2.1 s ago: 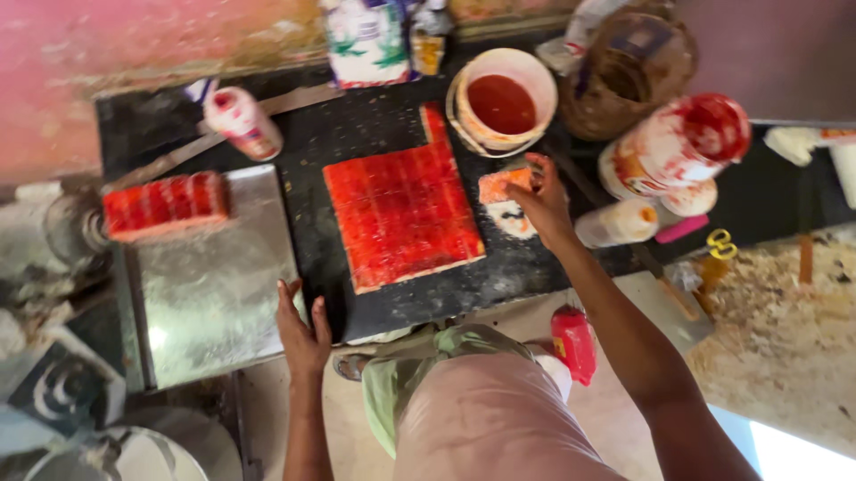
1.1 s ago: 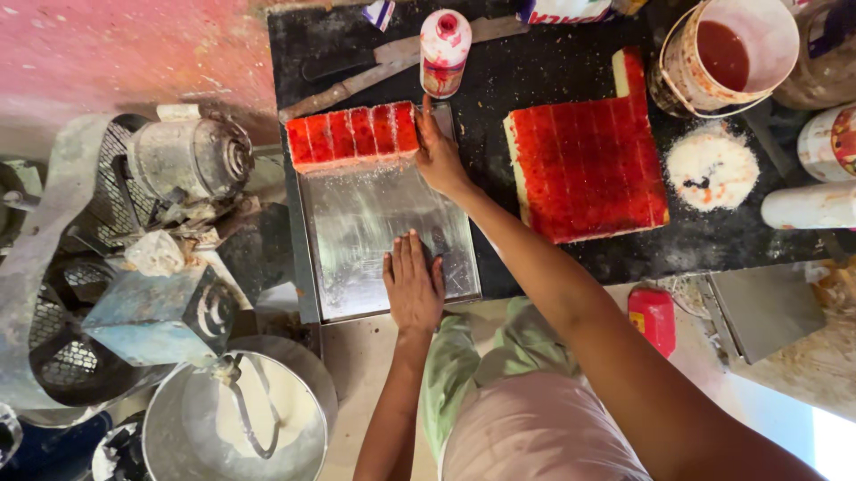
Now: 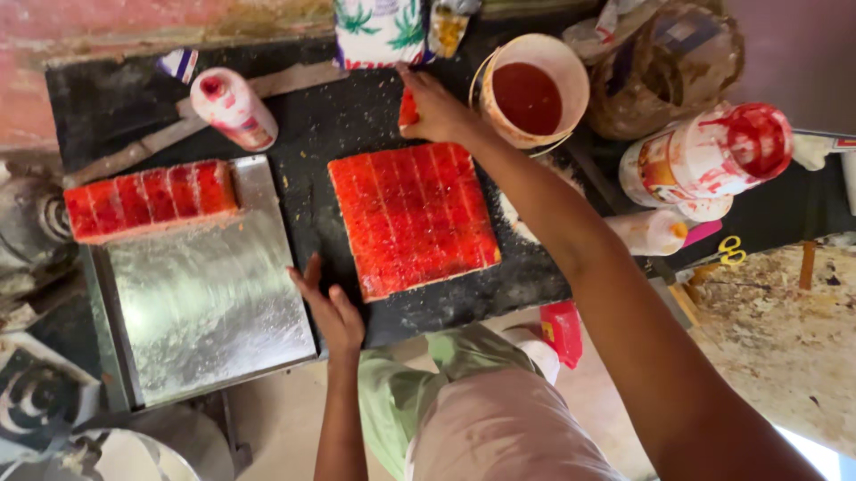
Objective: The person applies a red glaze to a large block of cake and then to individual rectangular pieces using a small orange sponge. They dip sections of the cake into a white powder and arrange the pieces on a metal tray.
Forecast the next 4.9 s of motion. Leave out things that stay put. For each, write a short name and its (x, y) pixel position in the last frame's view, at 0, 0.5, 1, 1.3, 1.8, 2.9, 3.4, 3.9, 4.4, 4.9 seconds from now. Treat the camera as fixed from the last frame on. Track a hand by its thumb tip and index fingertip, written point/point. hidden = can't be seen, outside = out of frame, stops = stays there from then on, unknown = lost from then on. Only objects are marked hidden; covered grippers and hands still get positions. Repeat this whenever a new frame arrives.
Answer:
red glazed cake piece: (408, 110) (506, 94) (505, 96) (496, 100) (528, 79) (546, 177) (513, 181) (480, 178) (232, 191) (221, 180)
left hand: (334, 286)/(286, 267) (338, 284)/(283, 267) (347, 275)/(295, 259) (348, 275)/(297, 258) (344, 277)/(294, 260) (367, 294)/(314, 276) (341, 305)/(282, 291) (216, 366)/(148, 363) (214, 361)/(166, 345) (220, 351)/(178, 330)
right hand: (399, 134)/(396, 56) (497, 108)/(505, 55) (512, 99)/(509, 72) (498, 119)/(504, 65) (513, 107)/(532, 26) (538, 175)/(564, 147) (520, 179)/(542, 145) (475, 190)/(504, 137) (250, 219)/(236, 163) (260, 215)/(235, 162)

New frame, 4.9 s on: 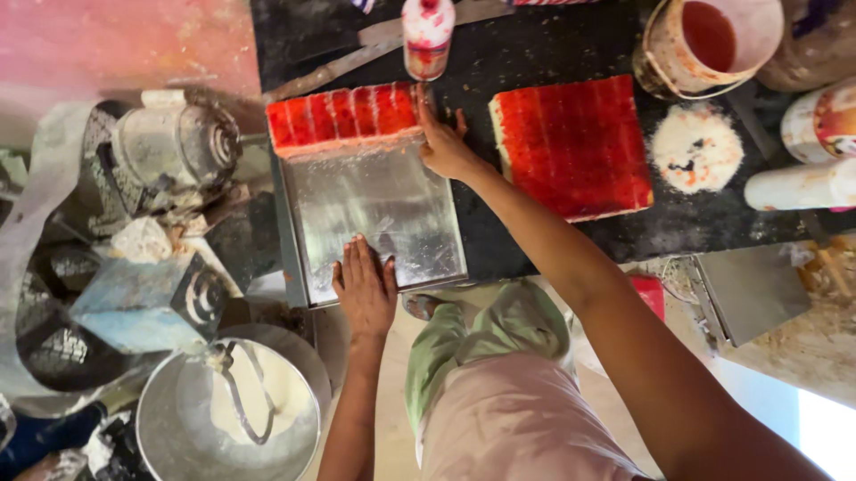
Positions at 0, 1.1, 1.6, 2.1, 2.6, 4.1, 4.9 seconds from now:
red glazed cake piece: (507, 115) (500, 107) (692, 26) (689, 48) (684, 57) (690, 132) (714, 134)
left hand: (389, 263)/(357, 239) (509, 239)/(472, 213) (512, 229)/(474, 205) (523, 228)/(479, 205) (525, 225)/(481, 202) (519, 222)/(480, 199) (461, 255)/(425, 239)
right hand: (425, 148)/(421, 90) (496, 137)/(486, 63) (675, 50)/outside (697, 43)/(697, 19) (671, 68)/(695, 16) (676, 157)/(705, 108) (693, 141)/(734, 97)

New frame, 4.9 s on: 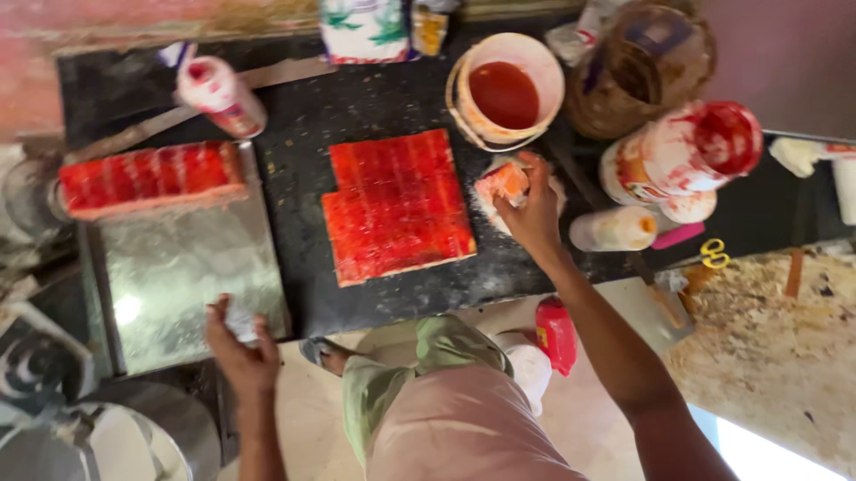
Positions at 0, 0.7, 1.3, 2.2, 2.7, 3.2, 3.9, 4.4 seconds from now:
red glazed cake piece: (504, 184) (128, 244) (86, 236) stops
red glazed cake piece: (345, 166) (345, 166) (345, 166) (328, 150) (487, 89) (484, 96) (493, 84) (542, 106)
left hand: (255, 318)/(201, 307) (110, 335)/(93, 318) (103, 348)/(74, 331) (303, 270)/(273, 241) (303, 263)/(273, 239) (305, 260)/(270, 234) (311, 262)/(272, 236) (313, 264)/(274, 239)
right hand: (486, 191)/(513, 150) (103, 287)/(121, 229) (117, 280)/(105, 237) (324, 178)/(314, 105) (476, 107)/(491, 51) (485, 96)/(493, 69) (486, 102)/(491, 61) (530, 122)/(555, 76)

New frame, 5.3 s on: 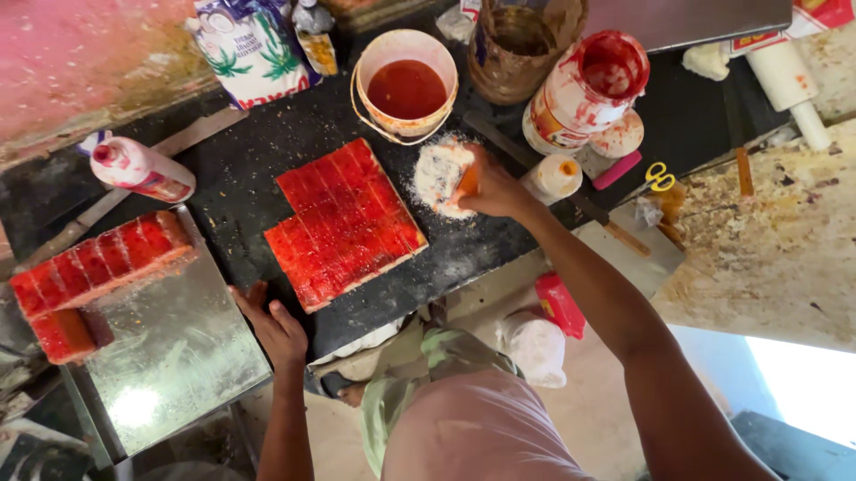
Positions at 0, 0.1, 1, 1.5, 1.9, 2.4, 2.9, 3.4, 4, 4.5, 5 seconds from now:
red glazed cake piece: (467, 179) (467, 185) (266, 259) (57, 332) (48, 327) (48, 327) (83, 312) (56, 340) (55, 329) (79, 320) (79, 320)
red glazed cake piece: (296, 190) (296, 190) (296, 190) (296, 190) (296, 190) (296, 190) (296, 190) (296, 190) (296, 190) (296, 190) (263, 184)
left hand: (273, 300)/(228, 287) (271, 305)/(225, 294) (66, 408)/outside (61, 406)/outside (61, 397)/outside (62, 390)/outside (57, 392)/outside (52, 392)/outside (80, 362)/outside (149, 339)/(49, 355) (272, 299)/(228, 289)
right hand: (461, 200)/(471, 140) (464, 190)/(472, 150) (288, 260)/(263, 218) (95, 323)/(29, 314) (85, 344)/(40, 301) (88, 353)/(75, 290) (109, 331)/(89, 277) (67, 362)/(43, 314) (85, 350)/(59, 299) (266, 192)/(282, 165) (245, 203)/(254, 151)

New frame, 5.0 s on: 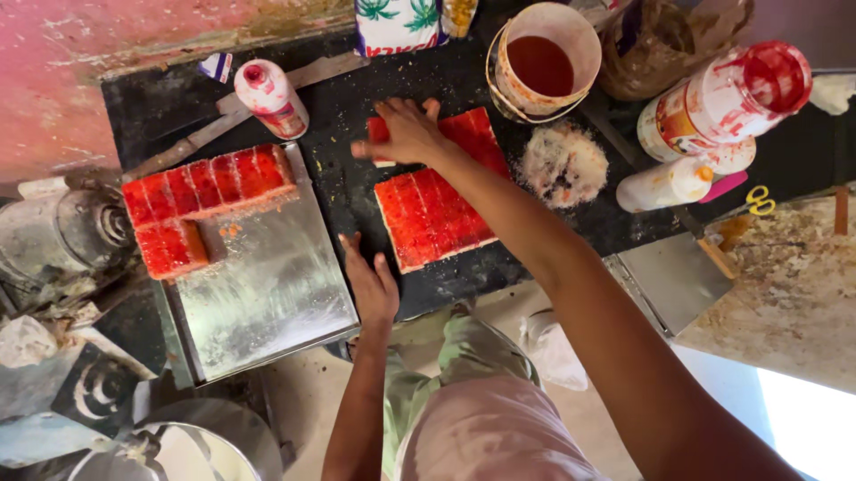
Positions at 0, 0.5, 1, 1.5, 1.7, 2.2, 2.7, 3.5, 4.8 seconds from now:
red glazed cake piece: (380, 139) (523, 35) (536, 62) (517, 72) (509, 75) (552, 60) (552, 149) (547, 151) (245, 237)
left hand: (379, 252)/(337, 234) (381, 254)/(336, 232) (392, 251)/(345, 228) (391, 250)/(345, 228) (393, 250)/(346, 228) (394, 248)/(347, 225) (392, 244)/(345, 221) (384, 249)/(341, 228) (160, 327)/(84, 331)
right hand: (361, 154)/(378, 104) (517, 56)/(530, 14) (539, 51)/(537, 32) (530, 68)/(533, 28) (507, 83)/(521, 31) (565, 49)/(567, 18) (556, 160)/(551, 117) (546, 146)/(544, 128) (237, 245)/(239, 191)

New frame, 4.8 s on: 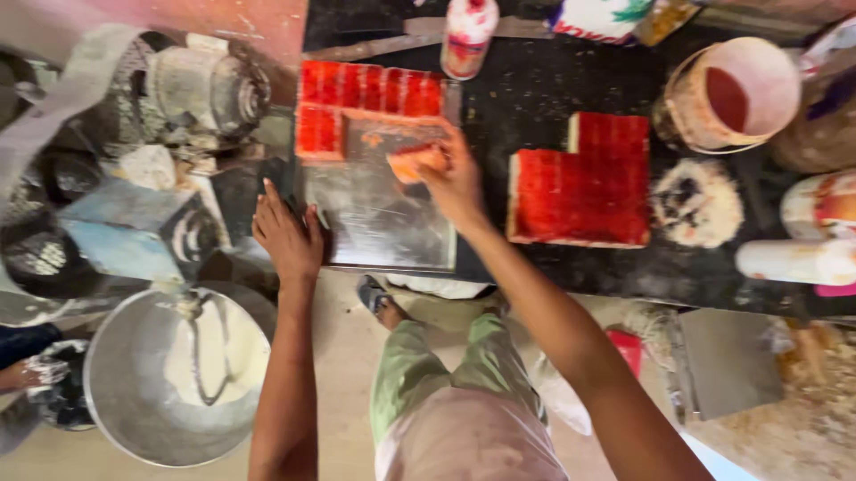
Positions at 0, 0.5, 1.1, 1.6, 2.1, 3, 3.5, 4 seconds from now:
red glazed cake piece: (417, 162) (352, 127) (369, 129) stops
red glazed cake piece: (586, 134) (586, 134) (586, 134) (588, 118) (589, 110) (716, 104) (681, 100) (717, 93)
left hand: (316, 208)/(266, 183) (300, 208)/(259, 182) (340, 177)/(339, 165) (425, 180)/(389, 164) (517, 201)/(483, 168) (526, 202)/(480, 166) (512, 205)/(473, 170) (502, 205)/(467, 175)
right hand: (415, 165)/(439, 119) (360, 157)/(375, 110) (388, 157)/(402, 116) (568, 131)/(585, 122) (572, 135)/(587, 70) (725, 103)/(723, 80) (679, 101)/(712, 72) (716, 98)/(770, 54)

